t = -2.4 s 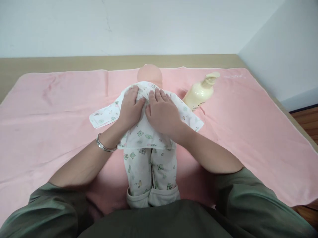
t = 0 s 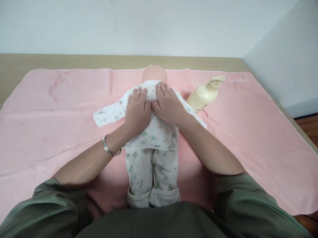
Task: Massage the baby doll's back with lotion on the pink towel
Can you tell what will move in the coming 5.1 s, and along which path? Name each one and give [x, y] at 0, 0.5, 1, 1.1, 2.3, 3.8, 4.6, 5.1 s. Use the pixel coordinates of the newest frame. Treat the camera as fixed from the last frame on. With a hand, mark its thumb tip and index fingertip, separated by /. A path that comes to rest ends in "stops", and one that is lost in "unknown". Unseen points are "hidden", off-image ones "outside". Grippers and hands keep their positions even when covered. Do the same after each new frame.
right hand: [154, 101]/[157, 85] [152, 107]/[152, 91] [152, 104]/[157, 90] [152, 104]/[156, 91] [154, 103]/[157, 89] [154, 101]/[156, 86] [153, 105]/[155, 90] [154, 103]/[158, 89]

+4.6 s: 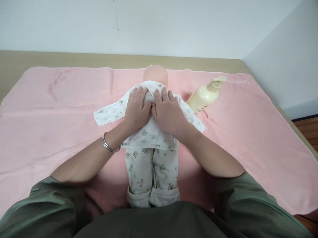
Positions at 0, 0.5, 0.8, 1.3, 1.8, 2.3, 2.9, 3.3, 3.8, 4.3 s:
right hand: [154, 104]/[156, 89] [155, 103]/[159, 89] [157, 100]/[159, 88] [153, 104]/[158, 91] [157, 97]/[161, 86] [155, 103]/[156, 92] [156, 99]/[159, 86] stops

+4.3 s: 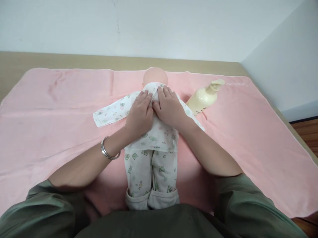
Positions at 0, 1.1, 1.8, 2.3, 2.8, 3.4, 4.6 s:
left hand: [150, 106]/[152, 93] [149, 101]/[148, 92] [148, 100]/[146, 92] unknown
right hand: [155, 101]/[158, 87] [156, 101]/[155, 96] [155, 102]/[155, 94] [156, 101]/[148, 91] [157, 100]/[149, 88] [156, 101]/[151, 87] [160, 98]/[154, 84]

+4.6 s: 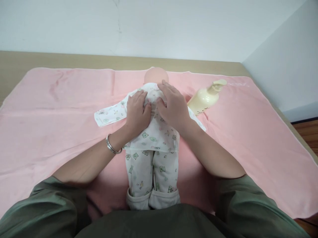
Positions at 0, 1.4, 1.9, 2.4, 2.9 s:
left hand: [148, 101]/[149, 92] [195, 58]/[211, 63] [177, 79]/[197, 86] [168, 82]/[189, 88] [171, 89]/[190, 93]
right hand: [161, 98]/[155, 84] [206, 68]/[199, 77] [209, 73]/[199, 78] [209, 76]/[200, 70] [211, 58]/[204, 48]

